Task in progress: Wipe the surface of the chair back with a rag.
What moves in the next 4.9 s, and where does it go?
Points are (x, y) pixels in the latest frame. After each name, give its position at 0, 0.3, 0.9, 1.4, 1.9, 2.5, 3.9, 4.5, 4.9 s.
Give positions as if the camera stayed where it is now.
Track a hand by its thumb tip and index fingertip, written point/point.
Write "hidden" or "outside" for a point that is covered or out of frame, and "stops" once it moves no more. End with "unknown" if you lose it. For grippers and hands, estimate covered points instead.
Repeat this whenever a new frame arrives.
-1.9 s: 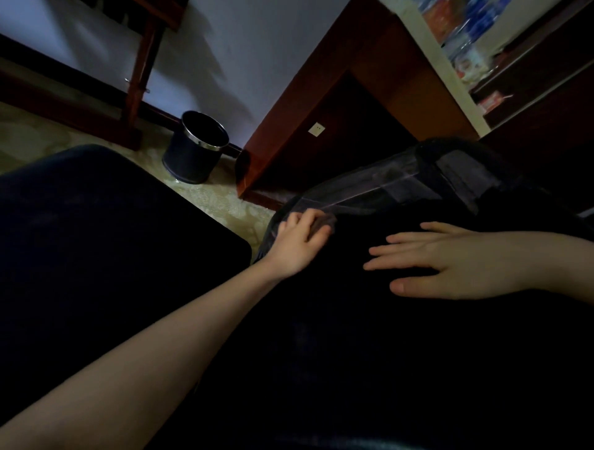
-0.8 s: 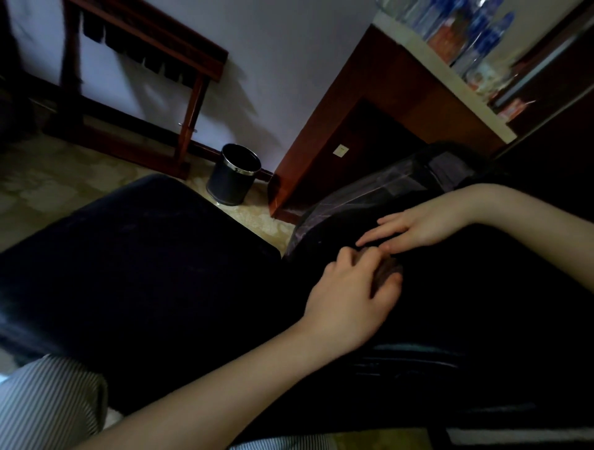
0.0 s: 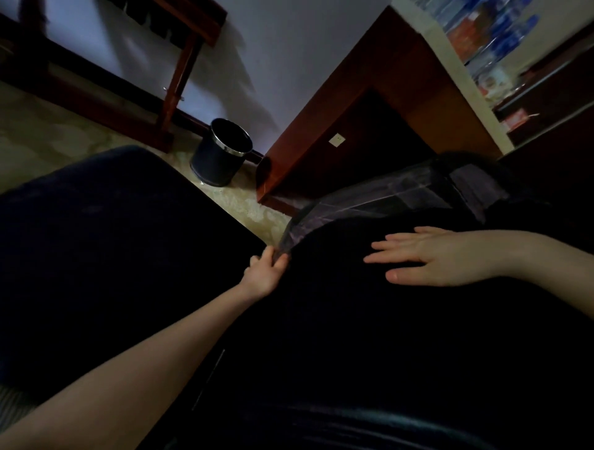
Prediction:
dark brown rag: (278, 256) (279, 274) (303, 226) (274, 267) (341, 254) (462, 249) (467, 220) (448, 182) (426, 240)
black swivel chair with worn back: (334, 315) (334, 315) (334, 315) (334, 315) (334, 315) (375, 324) (386, 327) (391, 321) (391, 321)
left hand: (287, 256)/(279, 252) (283, 272)/(286, 262) (305, 226)/(307, 216) (275, 265)/(280, 258) (352, 264)/(357, 243) (476, 263)/(477, 239) (481, 237)/(493, 224) (456, 192)/(463, 184) (438, 249)/(451, 231)
right hand: (380, 276)/(353, 258) (357, 271)/(329, 251) (338, 276)/(316, 263) (340, 274)/(319, 257) (363, 266)/(349, 248) (503, 296)/(462, 260) (512, 247)/(475, 248) (484, 260)/(460, 237) (476, 265)/(453, 234)

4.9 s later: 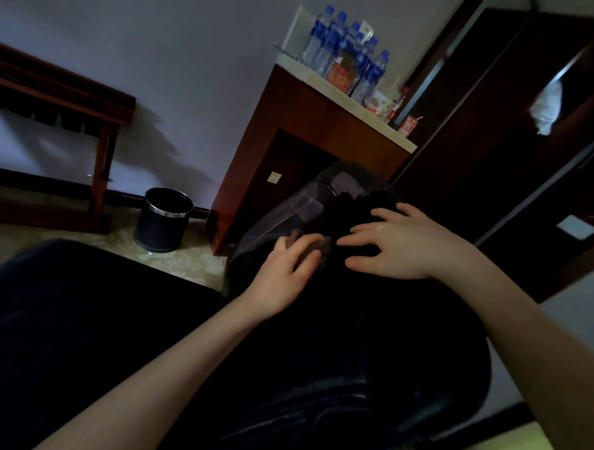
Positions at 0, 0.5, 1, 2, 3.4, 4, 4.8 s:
dark brown rag: (311, 247) (325, 201) (266, 235) (259, 234) (342, 167) (375, 203) (377, 183)
black swivel chair with worn back: (316, 334) (316, 334) (316, 334) (316, 334) (320, 299) (326, 308) (326, 305)
left hand: (320, 251)/(329, 234) (336, 207)/(342, 196) (271, 235)/(275, 227) (265, 235)/(262, 228) (350, 167)/(346, 161) (389, 210)/(396, 195) (387, 187)/(393, 180)
right hand: (338, 256)/(325, 237) (332, 266)/(316, 245) (331, 265)/(315, 244) (331, 264)/(315, 244) (372, 218)/(397, 183) (419, 172)/(392, 189) (455, 174)/(407, 186)

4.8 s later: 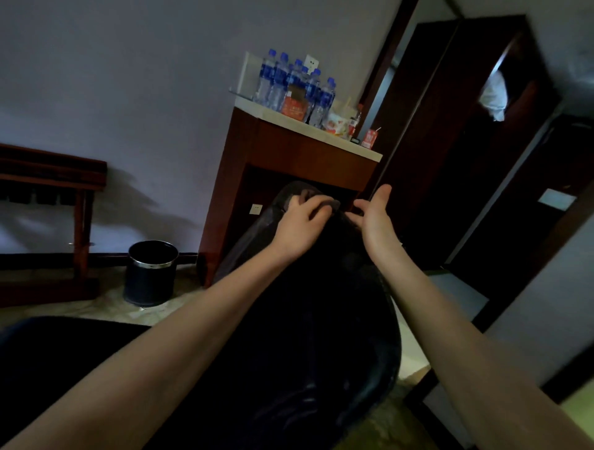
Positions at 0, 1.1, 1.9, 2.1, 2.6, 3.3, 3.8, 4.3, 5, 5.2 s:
dark brown rag: (320, 204) (378, 289) (335, 198) (343, 222) (361, 377) (348, 390) (238, 382) hidden hidden hidden
black swivel chair with worn back: (297, 329) (252, 398) (281, 362) (267, 390) outside outside hidden hidden hidden hidden
left hand: (328, 206)/(335, 198) (390, 320)/(407, 301) (340, 204)/(342, 206) (346, 236)/(361, 234) (363, 414)/(391, 391) (350, 434)/(383, 397) outside/(260, 421) unknown
right hand: (382, 185)/(350, 201) (390, 250)/(361, 253) (372, 259)/(365, 241) (374, 261)/(362, 247) (366, 271)/(366, 248) (397, 273)/(372, 247) (392, 407)/(380, 367) unknown

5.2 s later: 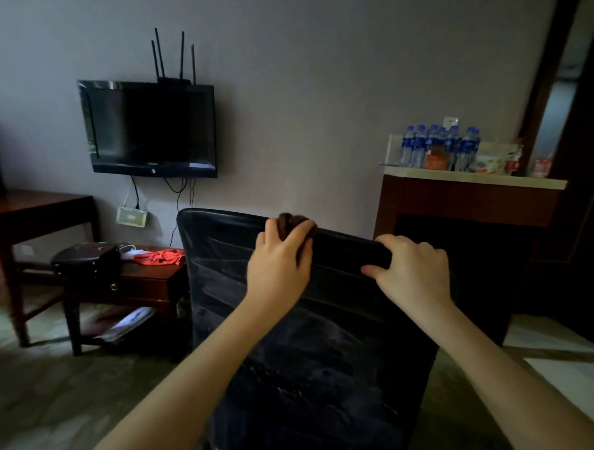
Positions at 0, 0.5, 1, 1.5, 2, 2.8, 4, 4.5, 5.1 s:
dark brown rag: (293, 225) (219, 205) (294, 235) (212, 205) (215, 221) (194, 238) (229, 217) (221, 241) (230, 228)
black swivel chair with worn back: (316, 343) (278, 338) (281, 340) (265, 332) (238, 335) (218, 316) (246, 290) (245, 295) (242, 290)
left hand: (310, 238)/(311, 215) (232, 203)/(241, 200) (311, 248)/(317, 231) (224, 206)/(235, 198) (226, 227)/(240, 216) (203, 237)/(211, 220) (204, 201)/(204, 192) (203, 203)/(204, 194) (200, 206)/(204, 195)
right hand: (360, 257)/(374, 230) (318, 274)/(313, 236) (322, 278)/(321, 245) (334, 300)/(327, 263) (247, 282)/(249, 245) (197, 247)/(198, 229) (224, 215)/(220, 207) (212, 247)/(208, 228) (227, 234)/(218, 224)

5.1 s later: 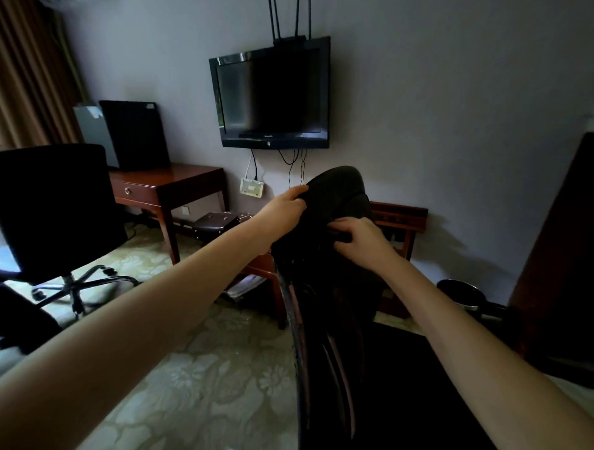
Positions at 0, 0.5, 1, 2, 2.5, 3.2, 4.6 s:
dark brown rag: (338, 233) (327, 280) (317, 224) (293, 249) (329, 341) (321, 335) (333, 378)
black swivel chair with worn back: (348, 325) (350, 343) (346, 343) (342, 361) (349, 379) (348, 397) (351, 449)
left hand: (300, 205)/(307, 188) (300, 204)/(308, 187) (298, 201)/(308, 190) (294, 203)/(307, 191) (296, 208)/(309, 192) (296, 215)/(311, 198) (298, 281)/(301, 252)
right hand: (333, 241)/(322, 225) (319, 293)/(304, 275) (310, 228)/(307, 201) (285, 270)/(272, 239) (318, 354)/(310, 325) (312, 360)/(298, 327) (325, 407)/(310, 365)

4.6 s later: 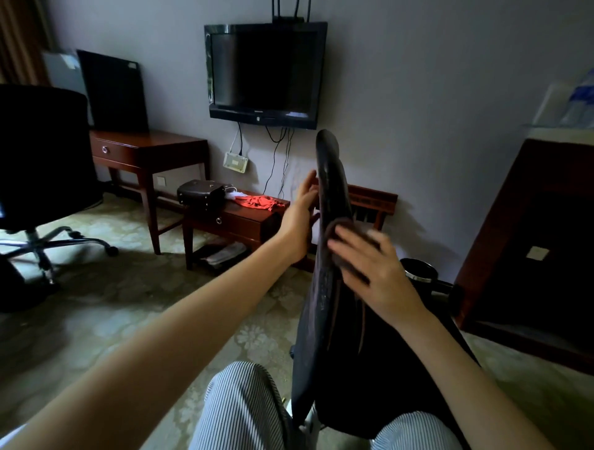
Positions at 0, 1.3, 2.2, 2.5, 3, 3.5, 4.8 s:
dark brown rag: (347, 242) (333, 265) (315, 307) (302, 313) (312, 298) (303, 326) (278, 347)
black swivel chair with worn back: (348, 311) (343, 318) (347, 305) (344, 309) (346, 309) (343, 296) (328, 282)
left hand: (317, 190)/(318, 172) (315, 264)/(321, 240) (301, 304)/(309, 302) (305, 306)/(314, 308) (319, 301)/(305, 284) (319, 325)/(294, 304) (288, 348)/(280, 341)
right hand: (340, 263)/(331, 234) (328, 284)/(319, 260) (311, 323)/(304, 296) (304, 333)/(291, 306) (338, 292)/(314, 269) (324, 283)/(308, 272) (309, 303)/(287, 285)

